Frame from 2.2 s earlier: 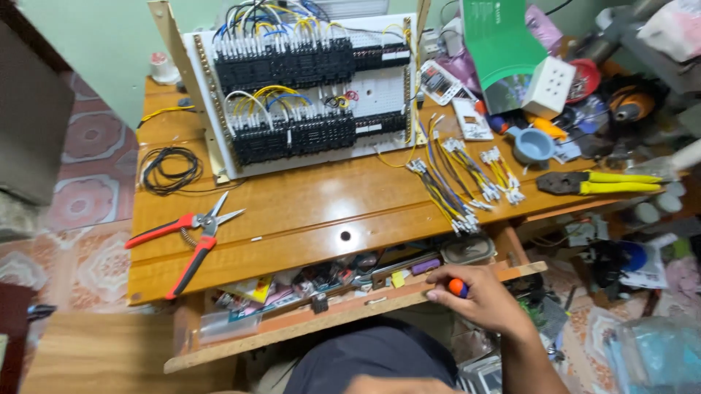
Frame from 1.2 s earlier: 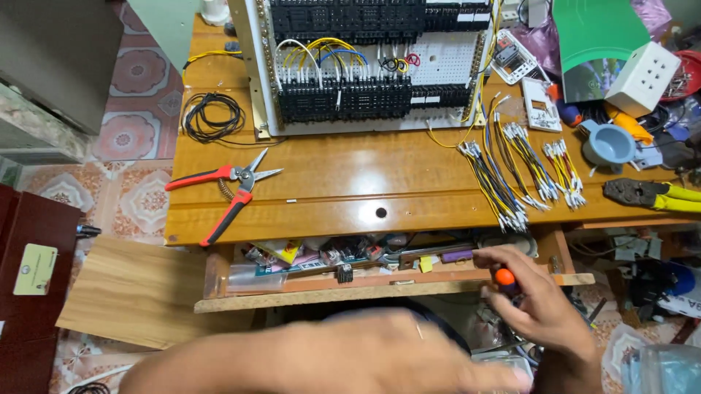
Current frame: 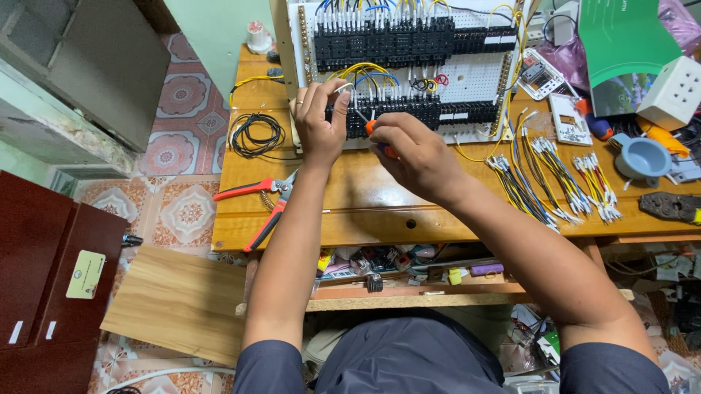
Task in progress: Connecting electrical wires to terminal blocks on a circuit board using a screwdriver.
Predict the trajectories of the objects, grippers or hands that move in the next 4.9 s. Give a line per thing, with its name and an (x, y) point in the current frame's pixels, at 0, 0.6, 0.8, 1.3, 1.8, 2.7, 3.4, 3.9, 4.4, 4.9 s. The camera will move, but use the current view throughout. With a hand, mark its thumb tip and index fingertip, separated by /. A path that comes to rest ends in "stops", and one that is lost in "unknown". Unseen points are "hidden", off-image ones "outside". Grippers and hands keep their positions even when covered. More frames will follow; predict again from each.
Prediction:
short white jumper wire: (344, 86) (339, 76) (337, 73) (333, 64) (338, 66) stops
left hand: (346, 91)/(345, 82) (343, 96)/(353, 77) (341, 97)/(351, 76) (330, 95)/(327, 70) (317, 87)/(312, 88) (316, 100)/(316, 96) (311, 96)/(313, 92) (314, 96)/(314, 93) (312, 95)/(311, 93) (303, 106)/(303, 102)
right hand: (372, 144)/(370, 137) (345, 141)/(340, 137) (346, 149)/(349, 137) (353, 142)/(355, 131) (363, 144)/(356, 129) (359, 140)/(356, 121) (340, 128)/(346, 117) (328, 132)/(328, 122) (314, 137)/(307, 124) (303, 148)/(293, 138)

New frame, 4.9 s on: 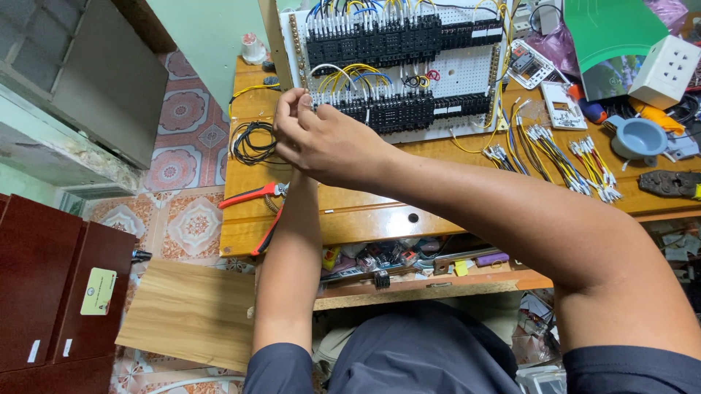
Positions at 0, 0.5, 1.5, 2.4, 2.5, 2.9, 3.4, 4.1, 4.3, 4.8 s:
orange and blue screwdriver: hidden hidden hidden (481, 91) (482, 92) (488, 120) (479, 139) stops
short white jumper wire: (334, 67) (330, 64) (329, 60) (424, 91) (434, 102) (442, 132) (448, 144) (445, 140) (447, 142) (441, 151)
left hand: (299, 107)/(298, 104) (303, 98)/(303, 90) (302, 95)/(303, 90) (411, 118)/(409, 119) (422, 128)/(419, 127) (428, 153)/(427, 153) (439, 160)/(433, 161) (437, 169)/(441, 166) (437, 173)/(442, 168) (434, 166)/(436, 168)
right hand: (300, 145)/(290, 136) (306, 130)/(300, 123) (305, 132)/(299, 121) (490, 113)/(464, 103) (491, 112)/(465, 104) (470, 135)/(473, 123) (438, 145)/(438, 142) (440, 137)/(447, 136) (446, 131)/(450, 134) (441, 134)/(447, 139)

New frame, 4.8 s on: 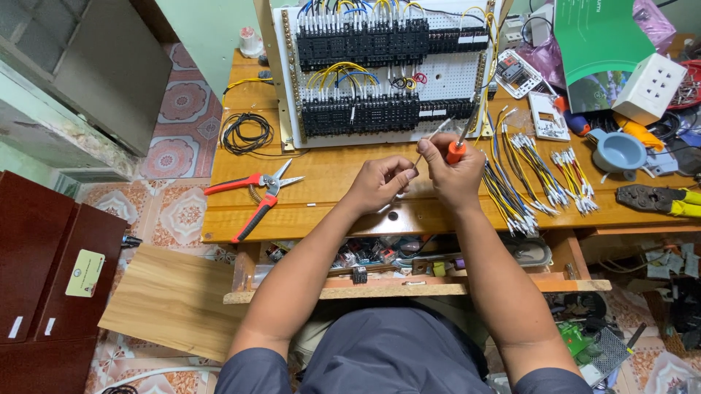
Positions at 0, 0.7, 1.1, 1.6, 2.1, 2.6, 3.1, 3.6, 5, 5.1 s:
orange and blue screwdriver: (457, 149) (461, 141) (460, 142) (470, 140) (468, 142) (466, 143) (466, 142) (475, 134) (528, 187) (527, 188)
left hand: (414, 170)/(416, 172) (411, 174)/(413, 176) (409, 174)/(412, 176) (410, 173)/(413, 174) (408, 174)/(410, 174) (408, 174)/(408, 175) (409, 175)/(411, 172) (416, 175)/(416, 171) (466, 162)/(467, 159) (467, 163)/(468, 160)
right hand: (421, 139)/(426, 145) (430, 134)/(431, 135) (430, 134)/(433, 132) (438, 131)/(438, 128) (436, 132)/(437, 129) (436, 132)/(437, 126) (437, 130)/(436, 126) (443, 126)/(444, 125) (517, 209)/(520, 200) (517, 209)/(521, 200)

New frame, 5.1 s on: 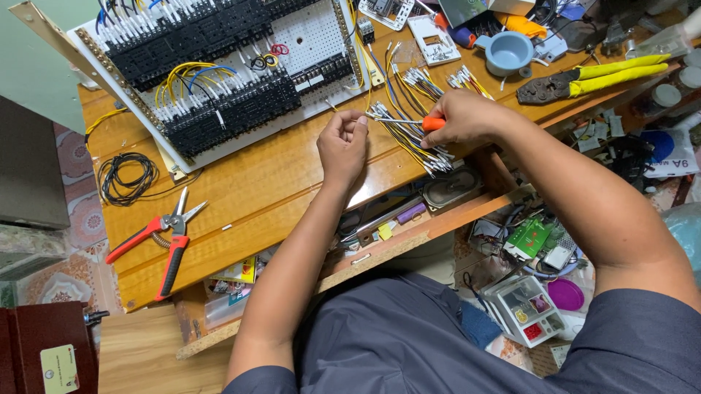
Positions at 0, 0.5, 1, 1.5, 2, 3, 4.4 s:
orange and blue screwdriver: (429, 124) (408, 85) (263, 104) (209, 120) hidden hidden hidden
left hand: (362, 121)/(363, 117) (343, 108)/(345, 104) (166, 92)/(161, 63) (170, 83)/(167, 72) (176, 87)/(174, 75) (167, 85)/(160, 73) (166, 87)/(159, 76)
right hand: (427, 148)/(430, 137) (418, 105)/(400, 74) (272, 114)/(269, 102) (221, 127)/(218, 125) (182, 147)/(157, 140) (193, 148)/(169, 137) (177, 148)/(166, 113)

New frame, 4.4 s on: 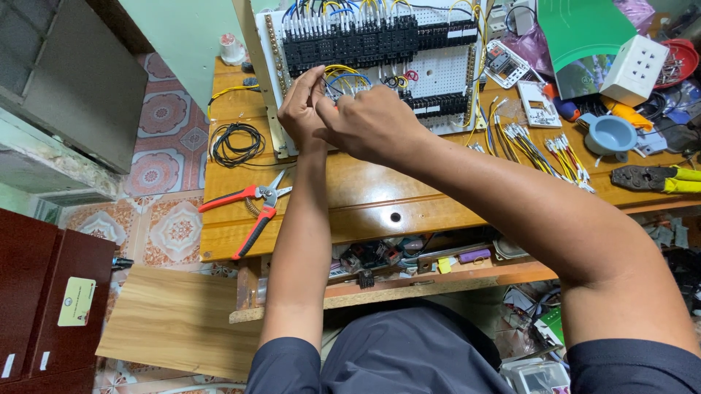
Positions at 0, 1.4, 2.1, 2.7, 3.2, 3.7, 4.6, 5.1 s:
orange and blue screwdriver: hidden (454, 106) (446, 152) (447, 151) (459, 145) (486, 133) (477, 141) (481, 138)
short black jumper wire: hidden hidden (396, 143) (411, 159) (422, 153) (438, 160) (426, 156) (425, 158)
left hand: (320, 78)/(322, 68) (341, 78)/(339, 71) (405, 164)/(410, 160) (406, 170)/(411, 166) (412, 175)/(415, 175) (428, 187)/(430, 186) (417, 174)/(417, 177) (411, 175)/(412, 177)
right hand: (322, 129)/(324, 98) (448, 134)/(441, 111) (407, 160)/(406, 150) (408, 151)/(412, 146) (424, 139)/(428, 136) (454, 123)/(459, 120) (437, 137)/(441, 132) (439, 132)/(441, 129)

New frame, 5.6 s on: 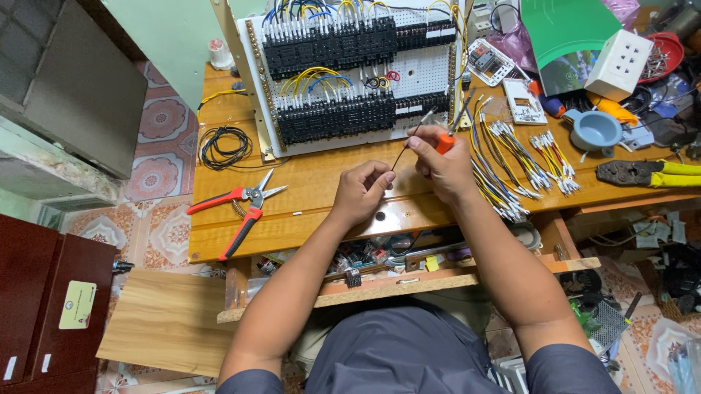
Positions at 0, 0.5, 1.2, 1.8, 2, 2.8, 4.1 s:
orange and blue screwdriver: (446, 142) (455, 136) (525, 139) (512, 141) (512, 142) (501, 162) (501, 144)
short black jumper wire: (399, 156) (416, 151) hidden hidden hidden hidden hidden
left hand: (392, 173)/(393, 177) (391, 170)/(393, 165) (400, 183)/(398, 186) (402, 186)/(399, 189) stops
right hand: (410, 140)/(411, 132) (420, 134)/(421, 133) (502, 156)/(509, 154) (494, 160)/(502, 156) (494, 161)/(504, 155) (488, 185)/(490, 178) (509, 162)/(513, 139)

